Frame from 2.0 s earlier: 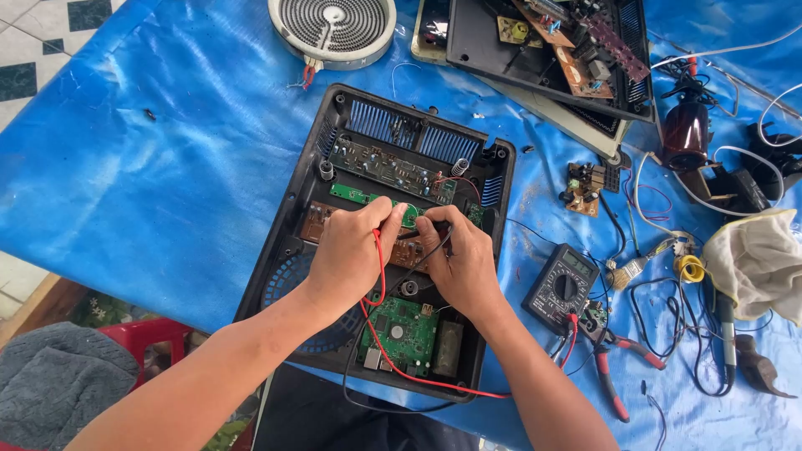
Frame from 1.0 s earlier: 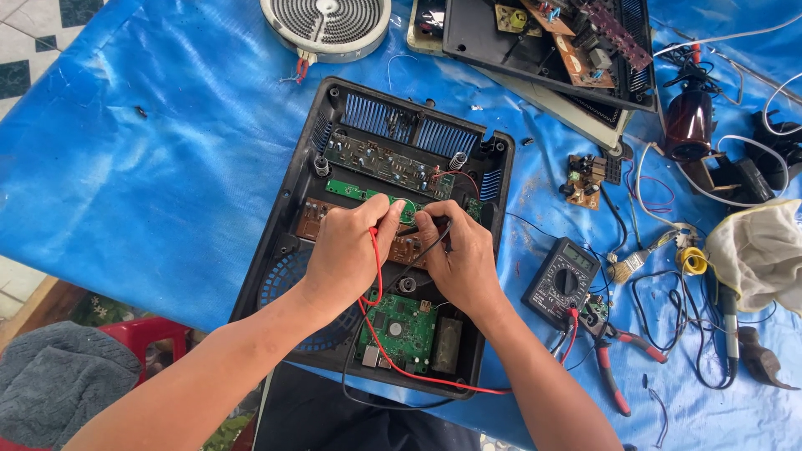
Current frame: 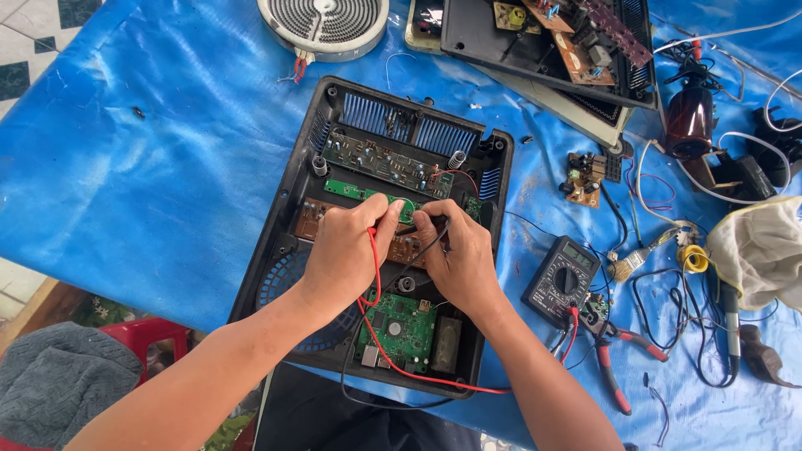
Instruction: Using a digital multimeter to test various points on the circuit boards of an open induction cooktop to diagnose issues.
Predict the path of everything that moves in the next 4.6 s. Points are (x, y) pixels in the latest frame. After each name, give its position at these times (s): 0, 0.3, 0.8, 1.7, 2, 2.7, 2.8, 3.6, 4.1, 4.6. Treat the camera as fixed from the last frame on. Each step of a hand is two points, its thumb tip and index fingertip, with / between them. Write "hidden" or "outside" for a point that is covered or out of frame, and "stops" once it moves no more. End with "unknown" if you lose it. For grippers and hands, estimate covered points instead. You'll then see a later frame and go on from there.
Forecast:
black multimeter probe: (436, 220) (435, 220) (440, 220) (438, 221) (438, 221) (440, 222) (440, 221) (441, 221) (442, 220) (465, 215)
right hand: (419, 212)/(419, 218) (418, 212)/(419, 217) (426, 209)/(424, 219) (425, 210)/(422, 221) (425, 211)/(421, 220) (427, 209)/(425, 221) (429, 208)/(425, 221) (429, 210)/(426, 222) (430, 209)/(425, 220) (455, 200)/(445, 214)

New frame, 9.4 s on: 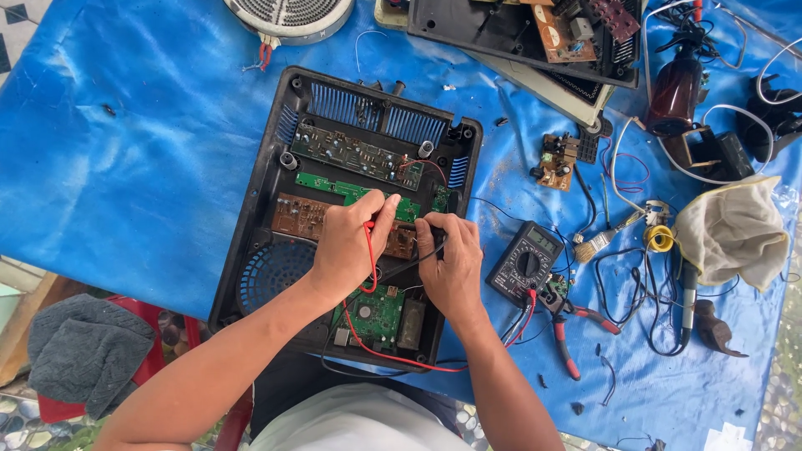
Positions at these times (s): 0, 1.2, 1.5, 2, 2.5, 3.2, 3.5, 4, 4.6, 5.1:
red multimeter probe: (371, 224) (349, 240) (347, 242) (338, 243) (334, 243) (332, 242) (333, 241) (336, 246) stops
black multimeter probe: (434, 232) (427, 242) (421, 247) stops
left hand: (395, 197)/(381, 228) (374, 210)/(359, 243) (371, 211)/(357, 243) (363, 211)/(351, 246) (355, 210)/(345, 244) (354, 209)/(344, 243) (354, 208)/(344, 244) (358, 215)/(346, 251) (365, 212)/(354, 248) (364, 214)/(355, 249)
right hand: (423, 222)/(422, 226) (414, 233)/(415, 236) (407, 235)/(406, 239) (397, 240)/(399, 243) (396, 241)/(397, 246) (395, 243)/(398, 247) (396, 241)/(399, 246) stops

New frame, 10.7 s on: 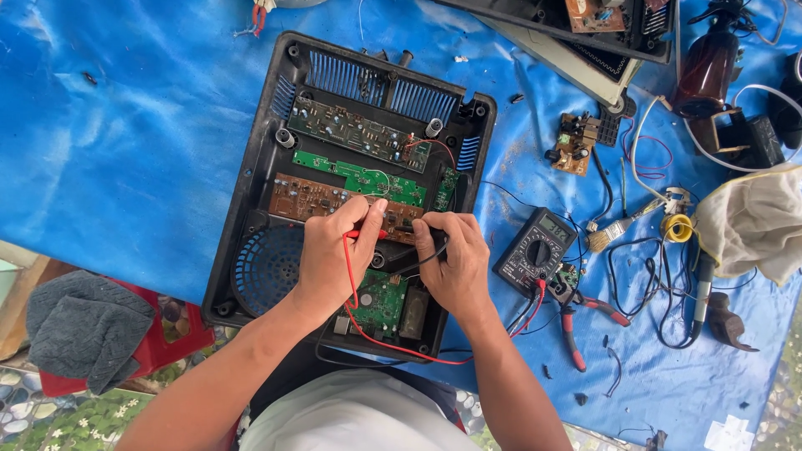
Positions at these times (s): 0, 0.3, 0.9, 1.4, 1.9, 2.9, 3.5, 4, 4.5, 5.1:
red multimeter probe: (356, 234) (357, 234) (357, 234) (358, 235) (356, 232) (373, 226) (373, 227) (377, 225) (378, 229) (382, 233)
black multimeter probe: (434, 233) (432, 234) (432, 235) (436, 236) (463, 234) (450, 233) (451, 233) (455, 235) (451, 242) (453, 245)
left hand: (380, 202)/(364, 239) (380, 201)/(365, 240) (381, 199)/(366, 238) (382, 200)/(368, 239) (382, 198)/(366, 236) (400, 194)/(384, 229) (400, 194)/(384, 229) (407, 201)/(382, 234) (407, 208)/(383, 234) (413, 215)/(386, 237)
right hand: (420, 220)/(418, 225) (419, 220)/(418, 224) (417, 222)/(417, 227) (422, 221)/(420, 224) (449, 219)/(448, 227) (433, 220)/(436, 231) (434, 219)/(436, 229) (440, 225)/(446, 225) (436, 233)/(441, 233) (435, 240)/(440, 237)

